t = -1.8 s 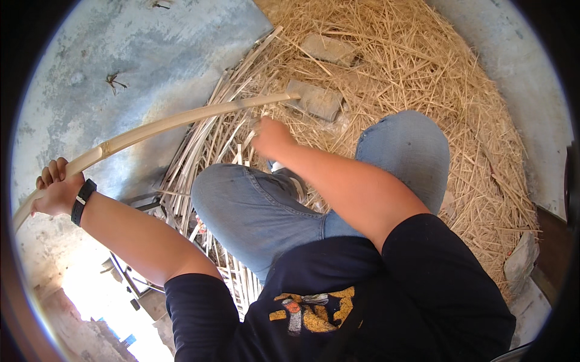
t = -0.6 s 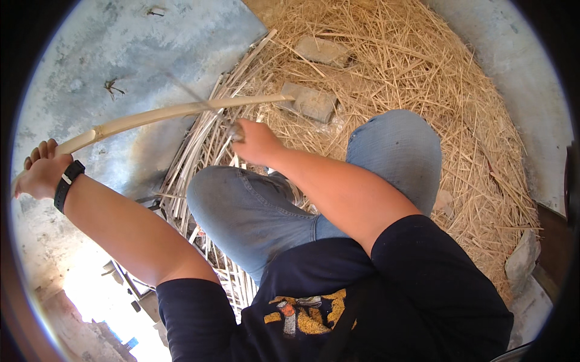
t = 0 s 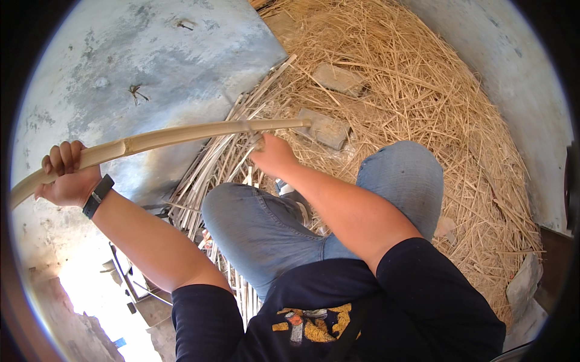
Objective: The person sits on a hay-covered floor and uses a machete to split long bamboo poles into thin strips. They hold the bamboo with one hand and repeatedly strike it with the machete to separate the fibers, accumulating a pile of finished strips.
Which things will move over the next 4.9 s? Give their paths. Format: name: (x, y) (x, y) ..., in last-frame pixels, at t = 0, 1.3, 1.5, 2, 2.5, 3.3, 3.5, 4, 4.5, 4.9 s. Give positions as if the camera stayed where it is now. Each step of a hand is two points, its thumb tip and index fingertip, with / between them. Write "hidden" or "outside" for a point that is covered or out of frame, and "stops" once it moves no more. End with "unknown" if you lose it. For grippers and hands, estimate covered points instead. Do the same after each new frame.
long split bamboo strip: (156, 138) (168, 134) (151, 113) (216, 73) (250, 70) (175, 54) (186, 63) (211, 46) (168, 76) (163, 67)
machete: (248, 127) (233, 107) (236, 81) (285, 45) (335, 30) (374, 23) (426, 18) (433, 14) outside (256, 33)
right hand: (251, 155)/(256, 144) (255, 152)/(258, 133) (256, 138)/(259, 122) (284, 108)/(279, 101) (320, 88)/(314, 81) (347, 60)/(345, 52) (392, 39)/(392, 35) (400, 33)/(403, 30) (295, 59)/(311, 52) (256, 100)/(278, 80)

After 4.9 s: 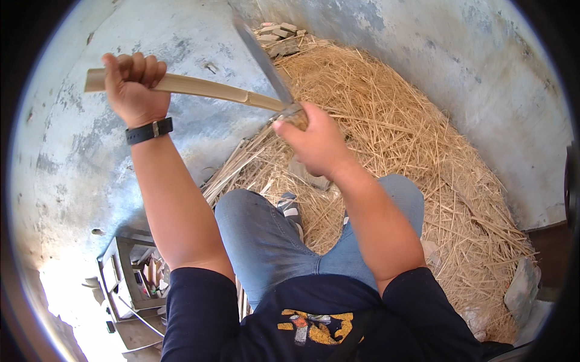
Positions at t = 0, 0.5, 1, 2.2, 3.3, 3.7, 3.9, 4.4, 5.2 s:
long split bamboo strip: (222, 91) (224, 100) (242, 102) (238, 116) (233, 120) (237, 121) (217, 128) (215, 131) (215, 132)
machete: (277, 84) (249, 121) (262, 121) (259, 117) (314, 139) (280, 139) (310, 142) (301, 140) (241, 144)
left hand: (102, 59)/(126, 77) (100, 74)/(114, 104) (101, 79)/(121, 112) (88, 119)/(113, 142) (106, 105)/(121, 129) (99, 109)/(114, 134) (100, 123)/(111, 138) (98, 131)/(108, 144) (77, 176)/(114, 143)
right hand: (275, 125)/(286, 117) (278, 160)/(283, 148) (283, 156)/(286, 142) (290, 162)/(288, 144) (310, 157)/(314, 152) (295, 162)/(297, 156) (308, 164)/(310, 158) (299, 162)/(302, 154) (270, 174)/(272, 164)

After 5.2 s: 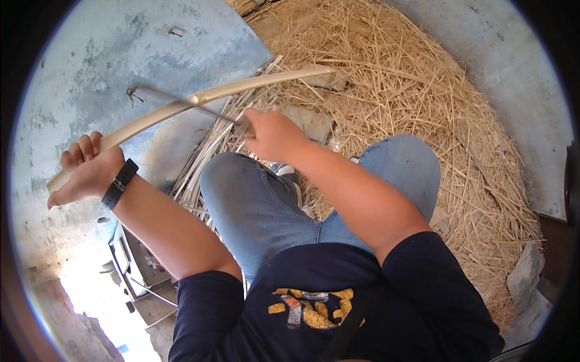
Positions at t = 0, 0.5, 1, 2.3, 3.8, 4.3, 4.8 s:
long split bamboo strip: (174, 108) (175, 112) (175, 116) (175, 112) (178, 114) (177, 114) (177, 126)
machete: (210, 111) (228, 96) (209, 108) (215, 98) (226, 90) (224, 90) (206, 113)
left hand: (51, 207)/(71, 160) (58, 209)/(78, 160) (58, 219)/(75, 169) (54, 226)/(71, 167) (59, 233)/(76, 172) (60, 232)/(77, 172) (70, 233)/(84, 182)
right hand: (248, 140)/(250, 127) (254, 133)/(257, 120) (246, 141)/(248, 126) (252, 132)/(252, 114) (258, 127)/(260, 108) (250, 132)/(255, 114) (251, 142)/(252, 129)

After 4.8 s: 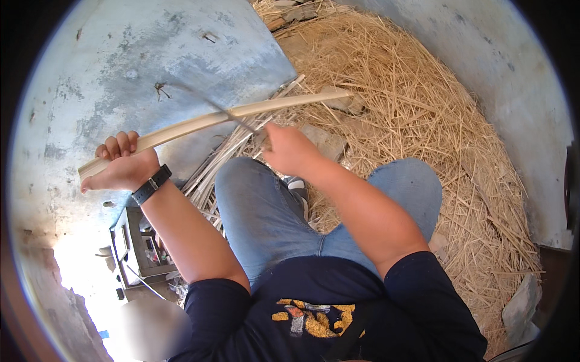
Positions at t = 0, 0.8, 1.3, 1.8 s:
long split bamboo strip: (204, 121) (207, 110) (199, 79) (175, 159)
machete: (231, 116) (253, 91) (298, 52) (388, 9)
left hand: (81, 198)/(107, 154) (73, 192)/(104, 139) (37, 163)/(92, 83) (428, 64)/(358, 53)
right hand: (269, 149)/(271, 137) (273, 129)/(279, 115) (285, 99)/(294, 94) (353, 54)/(358, 62)

